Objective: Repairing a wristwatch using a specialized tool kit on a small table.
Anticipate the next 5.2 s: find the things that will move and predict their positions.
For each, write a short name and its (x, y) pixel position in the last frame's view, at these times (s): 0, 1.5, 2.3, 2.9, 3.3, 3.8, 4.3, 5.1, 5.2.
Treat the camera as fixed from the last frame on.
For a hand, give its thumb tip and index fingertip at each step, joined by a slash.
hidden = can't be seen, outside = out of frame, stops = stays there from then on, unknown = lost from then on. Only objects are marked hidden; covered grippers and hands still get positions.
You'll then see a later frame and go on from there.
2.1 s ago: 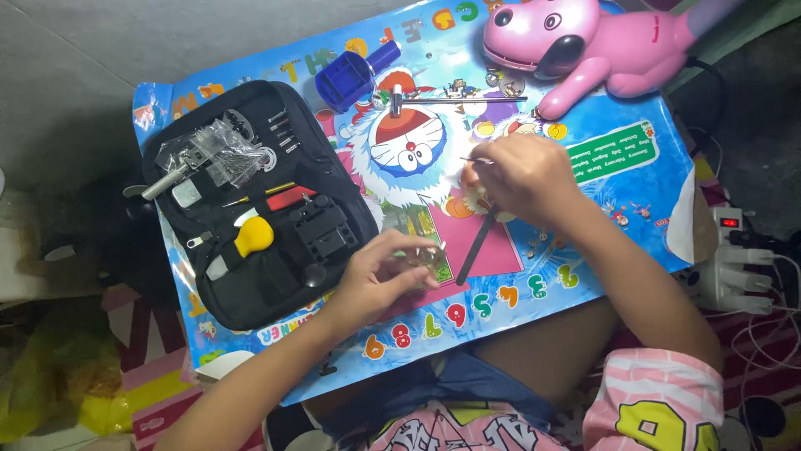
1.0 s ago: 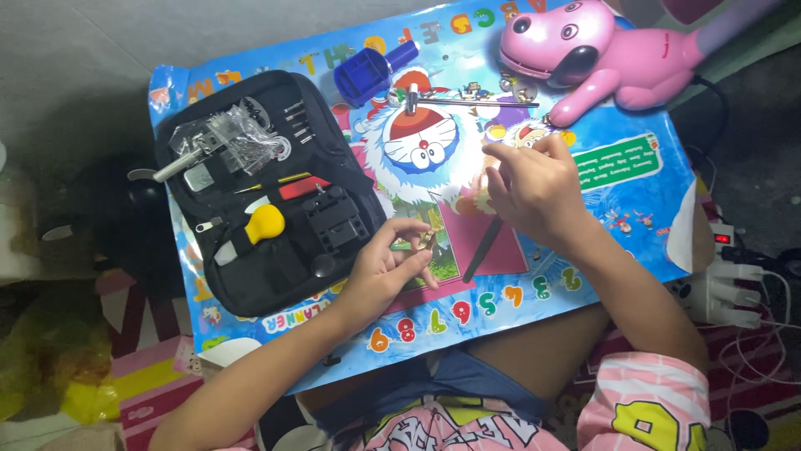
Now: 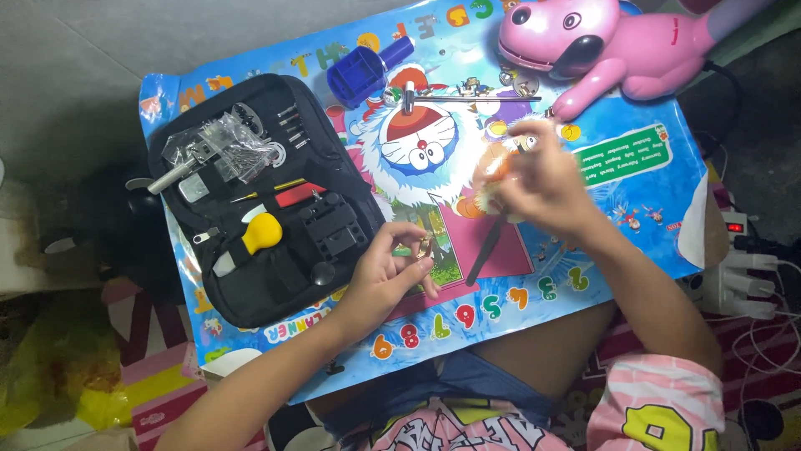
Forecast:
gold watch case: (422, 248) (418, 255) (418, 255) (427, 274) (433, 256) (428, 265) (423, 260) (415, 255) (417, 254)
thin silver pin tool: hidden (593, 94) (505, 133) (498, 136) (488, 143) (467, 146) hidden hidden hidden
left hand: (425, 262)/(426, 234) (427, 276)/(425, 242) (424, 272)/(426, 241) (420, 260)/(428, 244) (418, 267)/(427, 235) (418, 280)/(425, 258) (426, 277)/(424, 259) (418, 275)/(413, 259) (419, 272)/(412, 257)
right hand: (505, 184)/(507, 141) (617, 116)/(658, 65) (525, 126)/(518, 122) (516, 134)/(507, 134) (504, 143)/(499, 141) (482, 141)/(474, 131) (313, 157)/(298, 149) (249, 161)/(236, 157) (251, 158)/(250, 155)

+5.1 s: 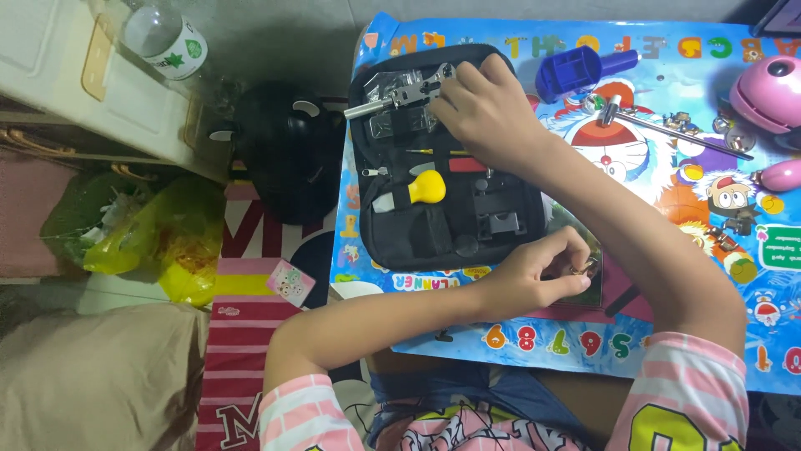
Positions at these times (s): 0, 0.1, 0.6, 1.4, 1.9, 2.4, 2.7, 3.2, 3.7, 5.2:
gold watch case: (583, 267) (585, 266) (598, 341) hidden hidden (590, 374) (586, 347) (578, 302) (578, 316) (586, 319)
clear plastic bag of spring bars: (412, 108) (412, 108) (436, 94) (445, 76) stops
left hand: (579, 287)/(579, 270) (579, 284)/(577, 267) (585, 352)/(596, 340) (562, 368)/(571, 357) (557, 368)/(572, 365) (586, 371)/(582, 375) (568, 347)/(579, 350) (560, 308)/(569, 304) (566, 321)/(572, 322) (568, 323)/(586, 322)
right hand: (447, 110)/(440, 101) (451, 107)/(454, 105) (477, 132)/(469, 88) (577, 292)/(561, 276) (570, 296)/(560, 276) (580, 300)/(570, 294) (583, 303)/(575, 308) (594, 291)/(591, 287) (751, 155)/(749, 137) (795, 132)/outside

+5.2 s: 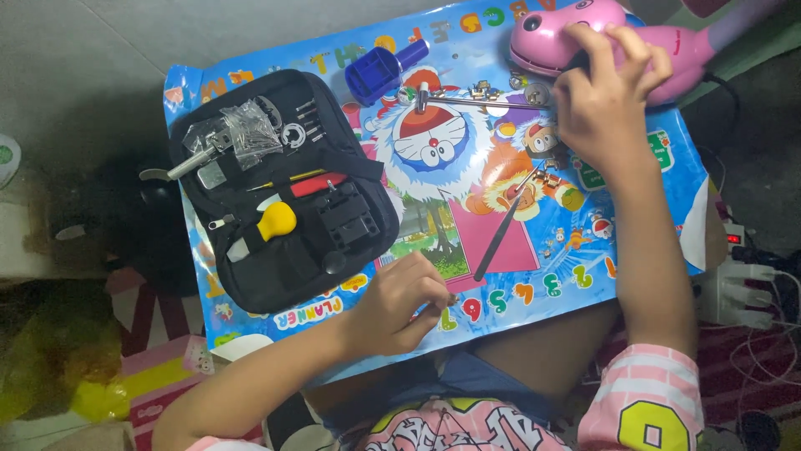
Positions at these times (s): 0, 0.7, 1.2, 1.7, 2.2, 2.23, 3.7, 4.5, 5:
gold watch case: (448, 301) (439, 281) (444, 276) (452, 270) (443, 265) (443, 264) (446, 263) (441, 256) (422, 247)
thin silver pin tool: (523, 180) (523, 180) (523, 179) (496, 155) (497, 135) (497, 135) (476, 130) stops
left hand: (439, 309)/(444, 305) (435, 289)/(436, 285) (435, 279)/(437, 283) (447, 279)/(443, 268) (446, 280)/(441, 257) (446, 280)/(441, 256) (446, 276)/(442, 254) (437, 270)/(434, 246) (429, 257)/(413, 211)
right hand: (559, 86)/(563, 86) (544, 178)/(544, 156) (527, 178)/(530, 178) (500, 155)/(502, 157) (508, 133)/(507, 130) (508, 132)/(507, 130) (521, 145)/(524, 123) (527, 163)/(534, 146) (499, 189)/(505, 156)

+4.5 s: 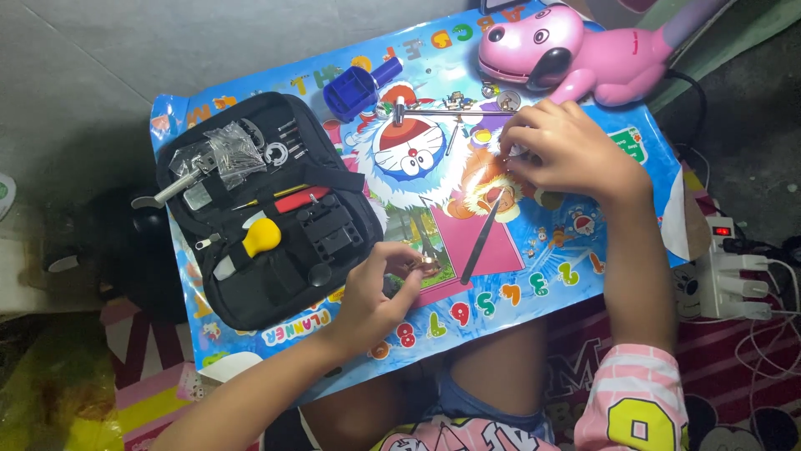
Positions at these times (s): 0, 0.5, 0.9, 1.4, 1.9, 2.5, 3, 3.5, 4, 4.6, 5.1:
gold watch case: (425, 264) (405, 257) (404, 249) (397, 246) (401, 244) (419, 262) (415, 263) (406, 259) (399, 245) (393, 250) (390, 250)
left hand: (422, 278)/(418, 255) (413, 265)/(396, 222) (401, 250)/(395, 233) (402, 254)/(389, 227) (415, 259)/(404, 230) (432, 273)/(412, 256) (429, 274)/(415, 254) (418, 269)/(404, 258) (411, 256)/(405, 239) (404, 255)/(404, 244) (404, 257)/(405, 242)
right hand: (506, 170)/(511, 154) (480, 197)/(483, 165) (430, 202)/(435, 193) (557, 136)/(541, 117) (528, 173)/(516, 147) (499, 167)/(501, 172) (443, 215)/(439, 212) (422, 256)/(418, 259) (415, 240)/(417, 240) (412, 245)/(406, 239) (413, 245)/(406, 240)

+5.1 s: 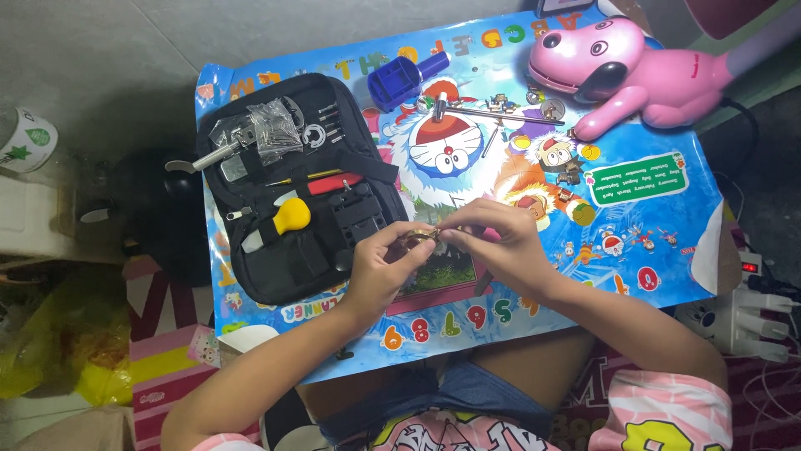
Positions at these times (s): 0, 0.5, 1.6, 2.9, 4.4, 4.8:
left hand: (434, 246)/(435, 231) (437, 252)/(432, 234) (434, 253)/(412, 234) (434, 250)/(411, 235) (437, 254)/(415, 239) (442, 256)/(421, 242)
right hand: (446, 235)/(439, 228) (441, 236)/(437, 231) (434, 248)/(434, 233) (470, 201)/(469, 189) (475, 205)/(457, 201) (466, 223)/(458, 226)

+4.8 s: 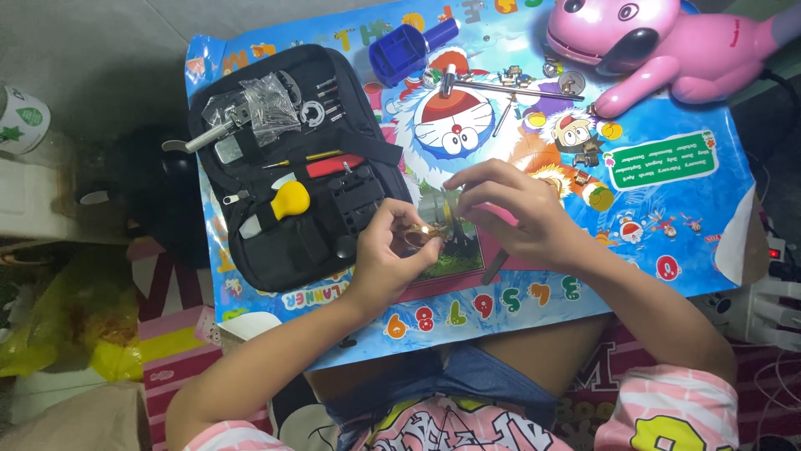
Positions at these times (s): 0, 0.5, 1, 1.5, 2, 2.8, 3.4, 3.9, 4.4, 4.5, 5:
gold watch case: (423, 234) (423, 239) (424, 239) (422, 240) (421, 238) (424, 245) (429, 252) (422, 243) (419, 240) (419, 239) (422, 229)
left hand: (442, 243)/(420, 227) (446, 251)/(425, 230) (443, 253)/(426, 233) (442, 254)/(425, 232) (443, 250)/(423, 226) (449, 256)/(429, 235) (453, 258)/(438, 242) (447, 250)/(426, 235) (447, 251)/(425, 231) (442, 247)/(423, 229) (434, 227)/(430, 220)
right hand: (468, 208)/(459, 212) (449, 228)/(444, 232) (447, 225)/(443, 231) (445, 231)/(439, 234) (448, 238)/(427, 222) (445, 235)/(440, 231) (448, 237)/(451, 241) (464, 227)/(447, 233) (453, 244)/(436, 233) (454, 242)/(436, 230) (454, 233)/(440, 217)

